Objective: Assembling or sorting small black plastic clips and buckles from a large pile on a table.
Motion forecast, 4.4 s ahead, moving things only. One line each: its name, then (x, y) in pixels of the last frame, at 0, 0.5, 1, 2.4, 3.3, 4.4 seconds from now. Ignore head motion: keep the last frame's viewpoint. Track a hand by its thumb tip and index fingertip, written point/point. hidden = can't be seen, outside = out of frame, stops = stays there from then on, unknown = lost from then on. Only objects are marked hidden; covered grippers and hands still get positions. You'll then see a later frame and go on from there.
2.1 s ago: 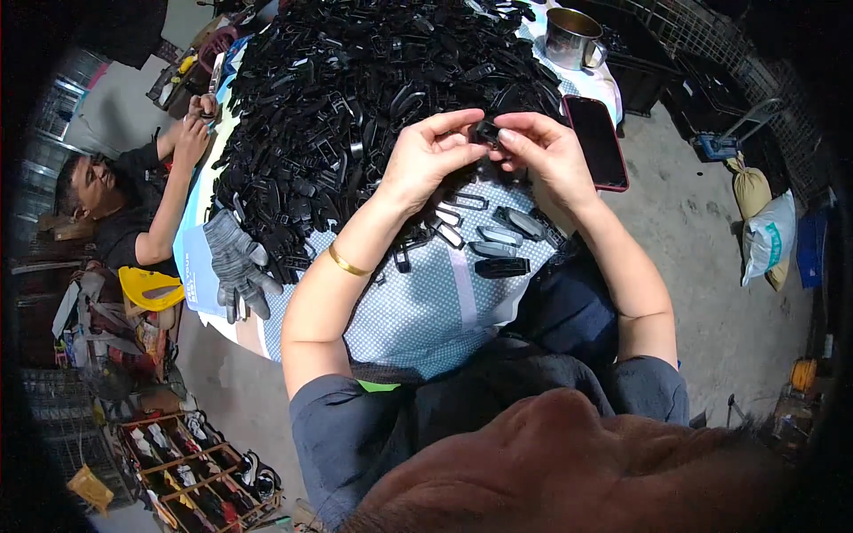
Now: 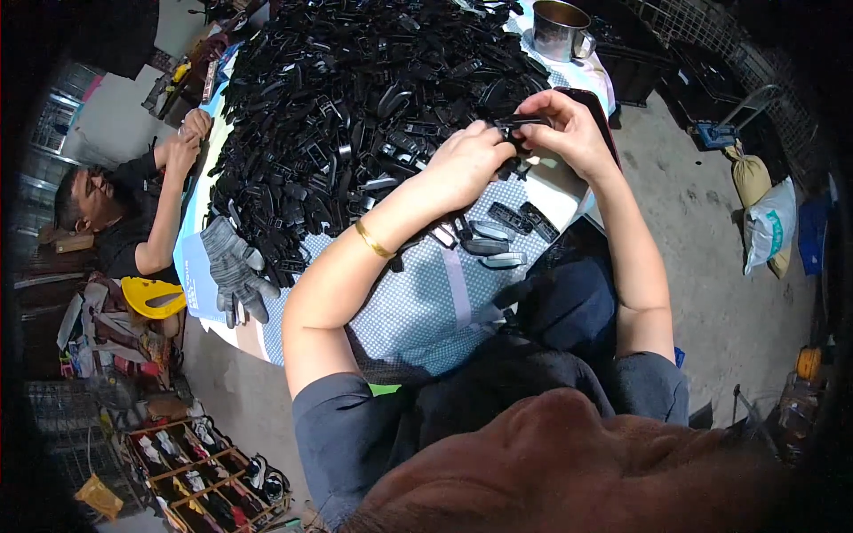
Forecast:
black plastic clip: (522, 121) (523, 115) (478, 126) hidden hidden hidden
black plastic clip: hidden hidden hidden (507, 134) (468, 134) (498, 196)
left hand: (495, 175)/(509, 156) (498, 168)/(497, 150) (473, 143)/(469, 120) (490, 146)/(494, 132) (466, 151)/(466, 120) (505, 206)/(513, 182)
right hand: (524, 130)/(517, 105) (517, 128)/(511, 102) (492, 145)/(488, 119) (518, 150)/(518, 130) (480, 156)/(477, 125) (463, 175)/(460, 155)

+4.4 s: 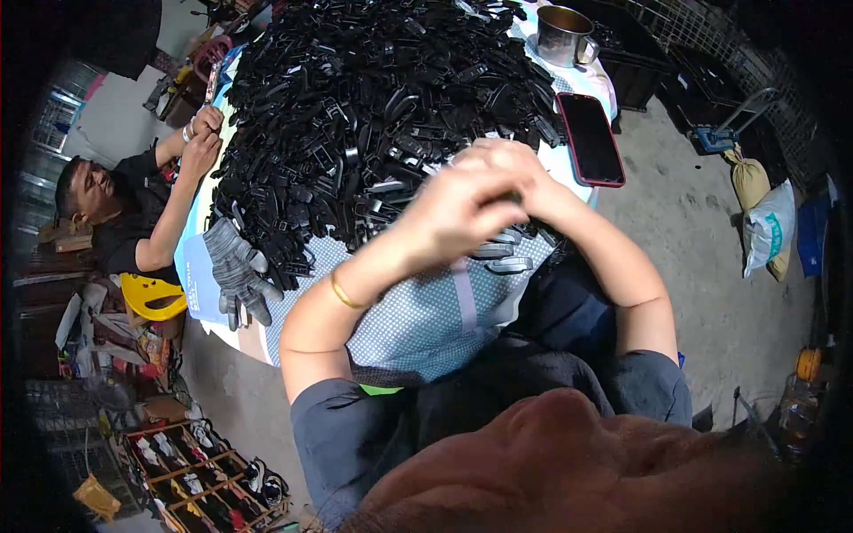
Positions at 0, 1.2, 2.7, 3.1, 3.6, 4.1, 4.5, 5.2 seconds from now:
black plastic clip: hidden (485, 152) (480, 143) (476, 154) (505, 289) hidden hidden hidden
black plastic clip: hidden hidden hidden hidden (484, 179) (486, 140) (476, 140) (479, 151)
left hand: (513, 210)/(521, 187) (469, 143)/(473, 134) (466, 141)/(470, 119) (462, 148)/(474, 133) (509, 264)/(506, 248) (451, 164)/(445, 146) (467, 150)/(470, 127) (470, 149)/(476, 128)
right hand: (470, 179)/(467, 159) (496, 181)/(472, 127) (478, 164)/(487, 138) (471, 187)/(477, 168) (485, 190)/(484, 169) (498, 146)/(482, 131) (487, 158)/(481, 130) (472, 174)/(478, 157)

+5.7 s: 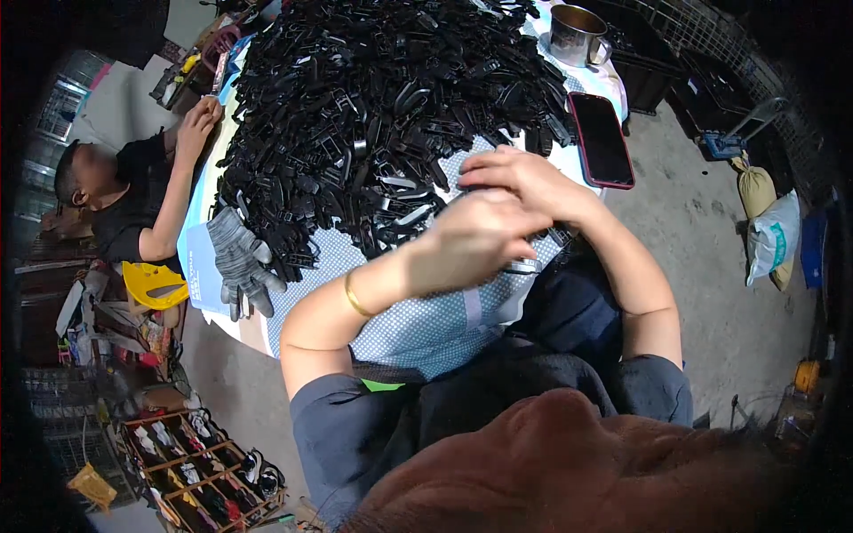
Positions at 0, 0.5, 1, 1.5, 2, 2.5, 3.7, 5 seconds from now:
black plastic clip: hidden hidden hidden (472, 138) (481, 147) (482, 145) (485, 153) hidden
left hand: (524, 249)/(536, 220) (455, 148)/(458, 139) (451, 151)/(449, 141) (470, 154)/(471, 123) (466, 157)/(467, 134) (490, 173)/(482, 128) (474, 149)/(485, 132) (418, 110)/(424, 95)
right hand: (493, 200)/(470, 178) (499, 171)/(498, 155) (506, 159)/(498, 144) (494, 148)/(489, 136) (500, 139)/(495, 129) (498, 148)/(492, 136) (483, 185)/(487, 157) (452, 178)/(456, 159)

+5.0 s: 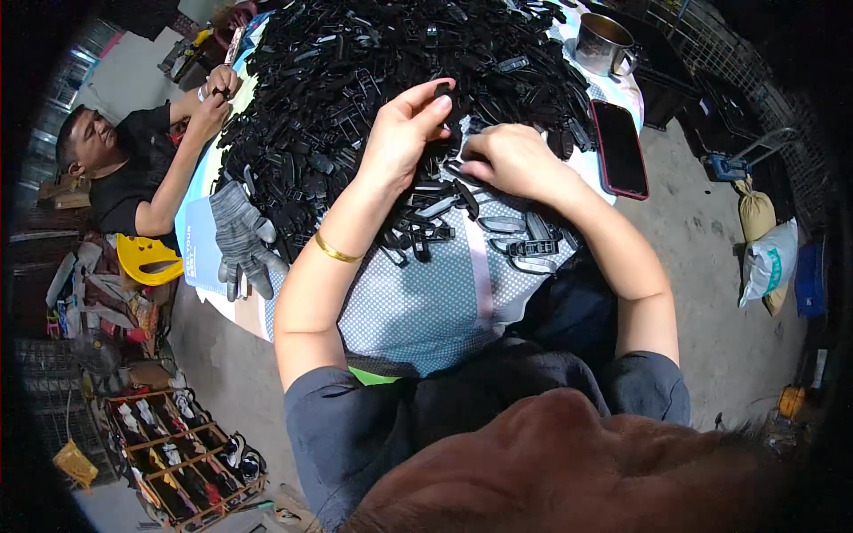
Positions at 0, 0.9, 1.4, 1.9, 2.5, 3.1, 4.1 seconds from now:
black plastic clip: (443, 91) (485, 117) (483, 121) (530, 271) hidden hidden hidden
black plastic clip: hidden hidden hidden hidden (526, 127) (479, 126) (478, 113)
left hand: (445, 100)/(451, 86) (473, 128)/(473, 106) (469, 116)/(480, 99) (537, 238)/(544, 216) (502, 183)/(511, 168) (480, 138)/(477, 116) (476, 129)/(480, 96)
right hand: (470, 173)/(475, 154) (495, 113)/(489, 110) (477, 148)/(478, 140) (497, 198)/(488, 182) (518, 132)/(514, 111) (503, 109)/(491, 92) (493, 126)/(487, 98)

